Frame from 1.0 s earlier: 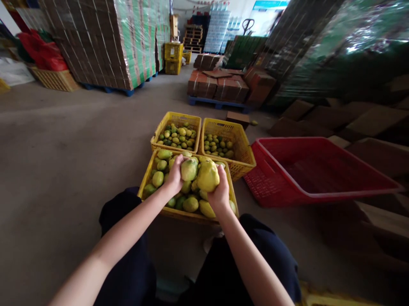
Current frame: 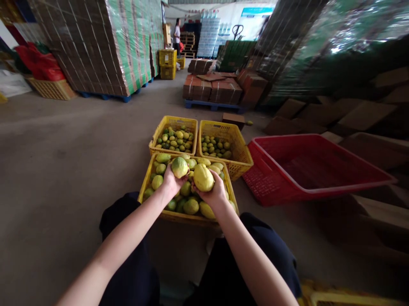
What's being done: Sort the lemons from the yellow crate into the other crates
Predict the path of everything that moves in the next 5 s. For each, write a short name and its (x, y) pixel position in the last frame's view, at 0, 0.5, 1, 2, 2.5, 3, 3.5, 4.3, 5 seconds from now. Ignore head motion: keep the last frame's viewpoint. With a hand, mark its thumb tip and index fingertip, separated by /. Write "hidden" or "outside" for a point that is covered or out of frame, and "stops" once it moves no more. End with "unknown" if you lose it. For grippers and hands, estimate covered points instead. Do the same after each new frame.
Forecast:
green-yellow lemon: (180, 167) (181, 166) (184, 161) (186, 164) (177, 160) (179, 169) (178, 166) (179, 165) (174, 164)
large yellow lemon: (203, 178) (206, 174) (200, 175) (206, 166) (200, 168) (205, 171) (200, 172) (200, 172) (206, 168)
left hand: (174, 162)/(183, 159) (176, 161)/(186, 161) (181, 155)/(182, 155) (190, 172)/(184, 154) (170, 157)/(178, 150) (175, 160)/(182, 158) (174, 157)/(180, 157) (174, 157)/(183, 157) (171, 155)/(179, 153)
right hand: (207, 170)/(202, 169) (212, 167)/(208, 165) (205, 165)/(204, 166) (197, 171)/(211, 163) (209, 163)/(203, 163) (213, 161)/(201, 162) (207, 163)/(201, 163) (204, 160)/(197, 164) (212, 162)/(204, 158)

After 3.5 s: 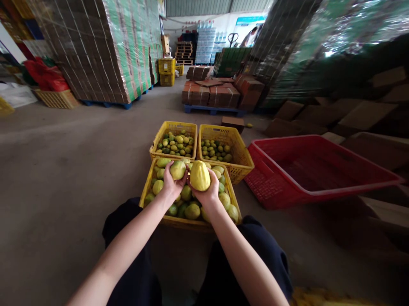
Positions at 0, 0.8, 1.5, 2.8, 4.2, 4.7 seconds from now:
green-yellow lemon: (178, 170) (179, 170) (174, 168) (180, 240) hidden hidden
large yellow lemon: (199, 176) (199, 175) (206, 172) (234, 182) (225, 155) hidden
left hand: (173, 161)/(179, 162) (174, 162)/(182, 161) (171, 160)/(178, 157) (190, 230)/(191, 234) (163, 190)/(166, 187) (164, 197)/(162, 195)
right hand: (206, 167)/(200, 167) (203, 164)/(196, 168) (211, 165)/(203, 162) (242, 178)/(235, 169) (234, 154)/(232, 154) (195, 176)/(196, 171)

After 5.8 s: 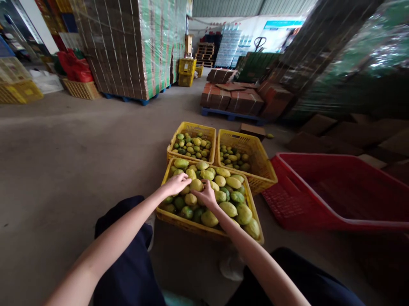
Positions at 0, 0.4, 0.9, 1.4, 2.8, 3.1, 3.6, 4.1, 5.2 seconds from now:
smooth yellow lemon: (197, 185) (186, 179) (174, 169) (180, 167) (220, 180) (220, 178) (212, 183) (217, 170) (212, 177)
large bumpy blemished lemon: (207, 175) (207, 175) (193, 171) (201, 174) (243, 186) (245, 184) (236, 186) (242, 172) hidden
left hand: (191, 179)/(190, 179) (182, 169)/(190, 172) (168, 157)/(176, 152) (174, 157)/(188, 160) (225, 194)/(219, 170) (227, 195)/(219, 169) (211, 167)/(219, 184) (225, 185)/(211, 161) (216, 170)/(210, 169)
right hand: (192, 188)/(198, 181) (192, 174)/(190, 161) (187, 178)/(194, 174) (202, 170)/(198, 174) (228, 189)/(239, 173) (230, 187)/(240, 173) (239, 172)/(225, 178) (235, 179)/(248, 166) unknown

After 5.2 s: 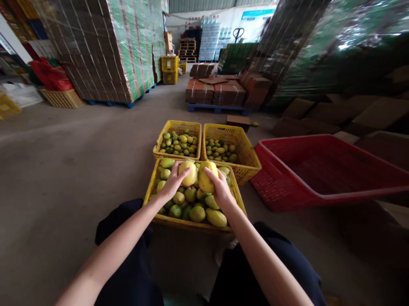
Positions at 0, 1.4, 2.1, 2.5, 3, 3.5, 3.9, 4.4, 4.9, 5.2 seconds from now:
smooth yellow lemon: (187, 173) (177, 171) (179, 173) (180, 175) (180, 172) (181, 176) (182, 175) (183, 176) (185, 171) (189, 171)
left hand: (190, 166)/(187, 166) (170, 161)/(176, 162) (175, 162)/(180, 162) (175, 166)/(183, 164) (175, 163)/(185, 163) (179, 163)/(185, 163) (178, 161)/(187, 163) (181, 161)/(188, 165) (180, 162)/(185, 162) (180, 165)/(189, 167)

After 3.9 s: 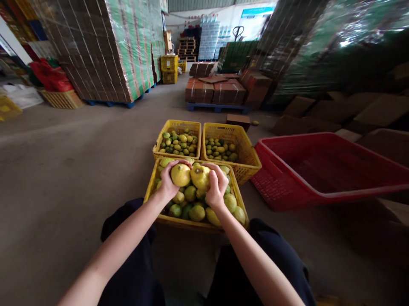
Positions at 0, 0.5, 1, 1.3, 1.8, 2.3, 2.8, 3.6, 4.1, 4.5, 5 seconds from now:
large bumpy blemished lemon: (201, 177) (202, 178) (200, 176) (204, 175) (203, 173) (203, 175) (200, 171) (204, 171) (205, 169) (204, 171) (205, 173)
right hand: (210, 170)/(201, 169) (210, 171)/(206, 172) (201, 164)/(203, 168) (207, 163)/(203, 167) (205, 162)/(202, 163) (207, 162)/(203, 164) (201, 163)/(198, 165) (206, 162)/(200, 163) (210, 159)/(204, 162) (205, 161)/(202, 161) (209, 166)/(202, 165)

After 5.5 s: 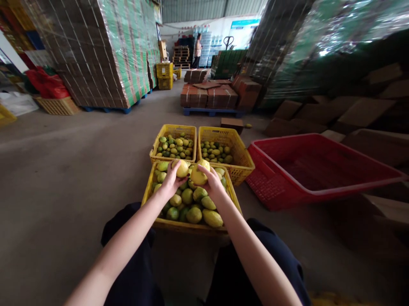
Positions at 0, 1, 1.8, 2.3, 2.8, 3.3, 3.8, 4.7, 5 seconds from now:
large bumpy blemished lemon: (200, 173) hidden (209, 161) (204, 163) (200, 169) (199, 169) (198, 170) (201, 170) (201, 168)
left hand: (182, 162)/(178, 160) (193, 171)/(184, 163) (190, 167)/(178, 157) (194, 167)/(182, 154) (192, 174)/(185, 158) (190, 174)/(185, 158) (190, 173)/(183, 158) stops

